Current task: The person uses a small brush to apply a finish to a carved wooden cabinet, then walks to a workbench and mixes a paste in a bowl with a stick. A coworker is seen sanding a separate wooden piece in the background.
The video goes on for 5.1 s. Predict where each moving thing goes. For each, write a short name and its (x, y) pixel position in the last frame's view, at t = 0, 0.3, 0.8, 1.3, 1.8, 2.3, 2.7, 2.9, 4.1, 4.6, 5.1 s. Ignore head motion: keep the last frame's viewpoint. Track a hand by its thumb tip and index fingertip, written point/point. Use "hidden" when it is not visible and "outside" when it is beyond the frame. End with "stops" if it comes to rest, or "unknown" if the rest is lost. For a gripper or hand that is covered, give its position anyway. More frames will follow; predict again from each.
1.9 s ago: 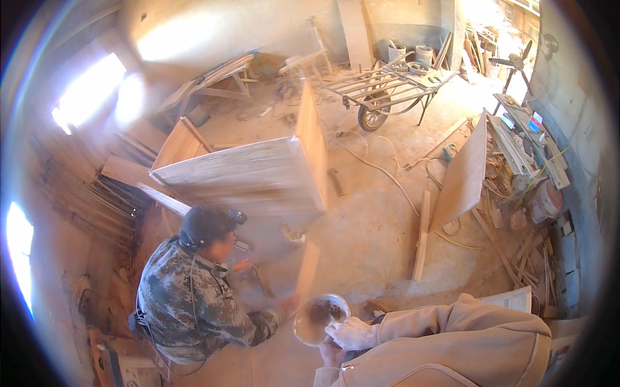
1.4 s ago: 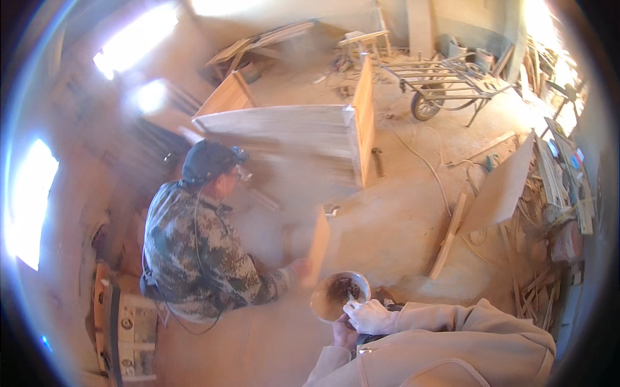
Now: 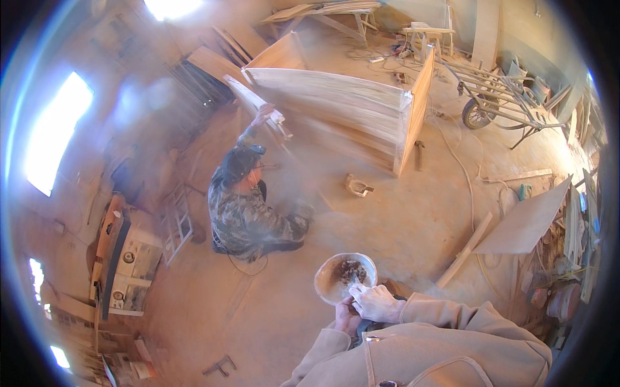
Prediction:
round paste bowl: (345, 279) (345, 285) (327, 334) (278, 349) (246, 336) (204, 304) (179, 281) (169, 273) (171, 254) (174, 259) (178, 266)
wooden-handled putty knife: (356, 286) (355, 291) (336, 333) hidden hidden hidden hidden hidden hidden hidden hidden
left hand: (356, 297)/(363, 290) (359, 303)/(361, 294) (339, 340)/(343, 333) (291, 356)/(296, 348) (255, 344)/(260, 338) (208, 310)/(214, 306) (180, 287)/(186, 284) (169, 280)/(176, 278) (170, 261)/(176, 260) (174, 267)/(181, 267) (179, 273)/(186, 272)
right hand: (357, 305)/(356, 297) (359, 309)/(356, 303) (347, 346)/(343, 341) (276, 363)/(276, 360) (231, 341)/(237, 349) (185, 300)/(190, 311) (166, 282)/(171, 287) (157, 279)/(160, 281) (155, 261)/(157, 261) (159, 265)/(161, 265) (161, 267)/(163, 268)

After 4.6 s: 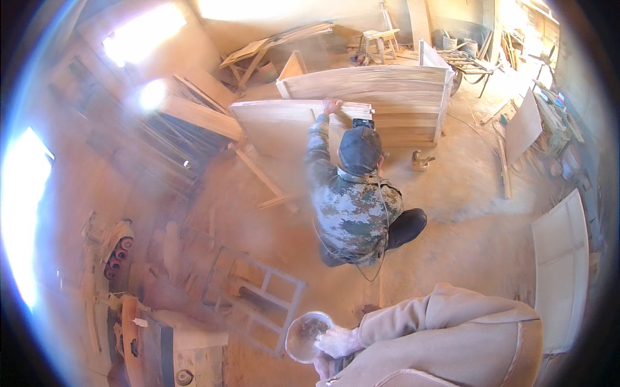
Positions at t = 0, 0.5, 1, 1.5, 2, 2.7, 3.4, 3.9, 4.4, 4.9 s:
round paste bowl: (310, 337) (313, 343) (314, 332) (315, 332) (321, 346) outside outside outside outside outside
wooden-handled putty knife: hidden hidden hidden hidden (323, 354) outside outside hidden hidden hidden
left hand: (320, 345)/(326, 338) (324, 350)/(330, 342) (325, 340)/(331, 332) (325, 341)/(331, 334) (338, 345)/(338, 340) (336, 385)/(332, 382) outside outside outside outside
right hand: (326, 350)/(325, 349) (330, 351)/(331, 351) (331, 342)/(332, 341) (333, 343)/(332, 343) (331, 355)/(329, 351) outside outside unknown

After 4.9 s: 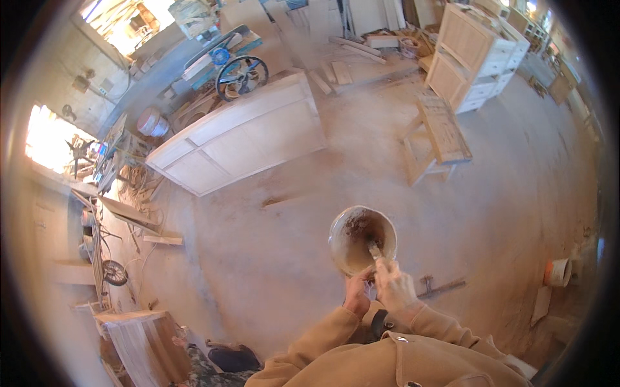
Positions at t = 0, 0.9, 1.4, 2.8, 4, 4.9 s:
round paste bowl: (362, 242) (329, 217) (302, 205) (185, 229) (136, 214) (126, 187)
wooden-handled putty knife: (377, 255) (346, 220) (309, 202) (178, 217) (126, 213) (127, 192)
left hand: (367, 268)/(370, 264) (342, 233)/(350, 227) (315, 217)/(315, 215) (194, 230)/(199, 226) (136, 219)/(141, 215) (125, 191)/(128, 191)
right hand: (380, 279)/(382, 261) (359, 239)/(354, 219) (322, 221)/(316, 200) (183, 223)/(181, 218) (124, 218)/(131, 213) (117, 184)/(117, 183)

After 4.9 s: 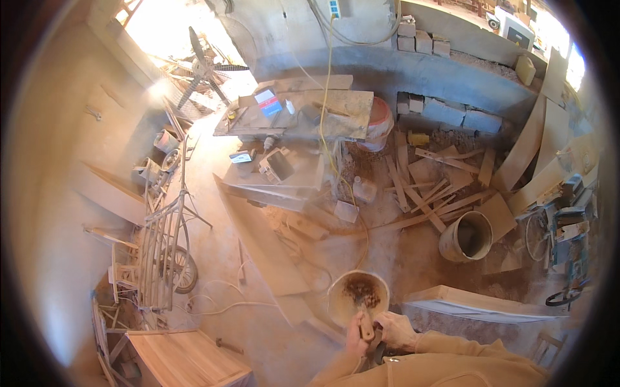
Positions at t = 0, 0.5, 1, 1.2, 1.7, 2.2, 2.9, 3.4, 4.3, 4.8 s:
round paste bowl: (357, 299) (331, 244) (330, 228) (332, 230) (342, 237) (345, 230) (352, 240) (350, 237) (347, 241) (355, 235)
wooden-handled putty knife: (365, 319) (345, 290) (345, 271) (357, 268) (363, 261) (382, 264) (397, 260) (383, 269) (393, 260) (390, 259)
left hand: (361, 316)/(365, 317) (326, 263)/(337, 264) (324, 246)/(333, 248) (324, 246)/(332, 245) (331, 254)/(332, 251) (334, 247)/(332, 243) (325, 266)/(327, 263) (324, 259)/(326, 256) (320, 254)/(327, 236) (328, 250)/(333, 235)
right hand: (380, 330)/(377, 325) (350, 292)/(347, 275) (330, 265)/(340, 246) (346, 258)/(352, 239) (356, 253)/(357, 235) (377, 246)/(378, 240) (408, 238)/(396, 243) (385, 246)/(380, 245) (401, 233)/(392, 236) (391, 233)/(390, 232)

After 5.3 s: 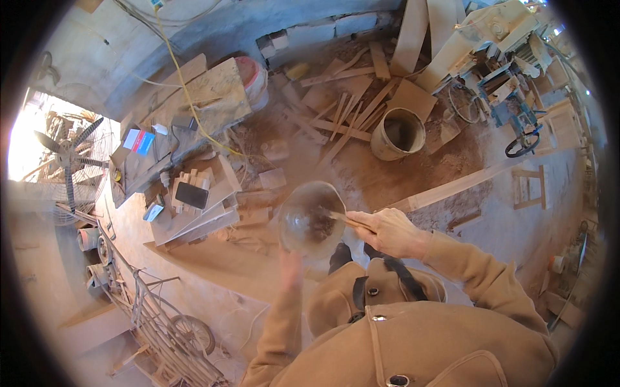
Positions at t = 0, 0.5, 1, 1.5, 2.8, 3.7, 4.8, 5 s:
round paste bowl: (312, 219) (312, 221) (303, 228) (285, 215) (219, 102) (220, 91) stops
wooden-handled putty knife: (349, 221) (353, 222) (333, 228) (308, 220) (235, 89) stops
left hand: (302, 247)/(293, 236) (302, 248)/(299, 250) (300, 255)/(297, 249) (290, 242)/(291, 237) (217, 123)/(218, 128) (249, 87)/(252, 93) (349, 103)/(350, 109) (354, 101)/(357, 109)
right hand: (359, 230)/(350, 220) (362, 231)/(355, 225) (346, 246)/(338, 229) (311, 241)/(311, 213) (400, 108)/(398, 110) (314, 67)/(321, 66) (322, 59)/(324, 57) (331, 64)/(333, 61)

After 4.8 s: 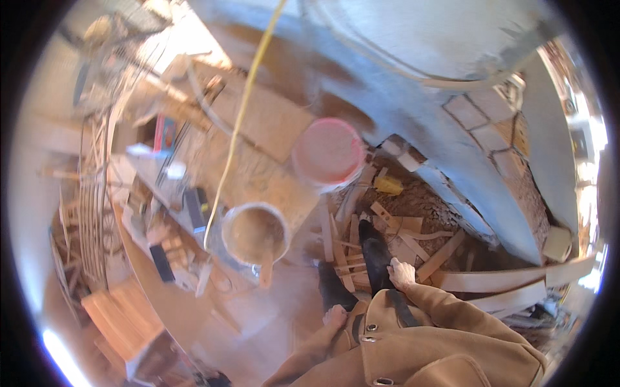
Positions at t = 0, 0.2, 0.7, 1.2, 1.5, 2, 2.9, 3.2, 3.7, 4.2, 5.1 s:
red plastic bucket lid: (328, 151) (328, 151) (328, 151) (328, 151) (329, 151) (346, 141) (281, 129) (273, 126) (274, 126) (274, 124) (251, 87)
left hand: (348, 311)/(344, 311) (349, 319)/(344, 322) (346, 322)/(343, 332) (344, 328)/(344, 336) (347, 323)/(346, 332) (349, 321)/(348, 331) (340, 316)/(341, 324) (343, 317)/(344, 325) (340, 319)/(339, 327) (338, 319)/(338, 329) (345, 306)/(346, 316)
right hand: (389, 267)/(394, 266) (387, 276)/(393, 275) (374, 269)/(379, 267) (331, 197)/(331, 186) (326, 188)/(324, 183) (367, 177)/(366, 168) (339, 133)/(332, 133) (321, 142)/(316, 141) (321, 166)/(322, 167) (319, 141)/(318, 140) (292, 81)/(290, 84)

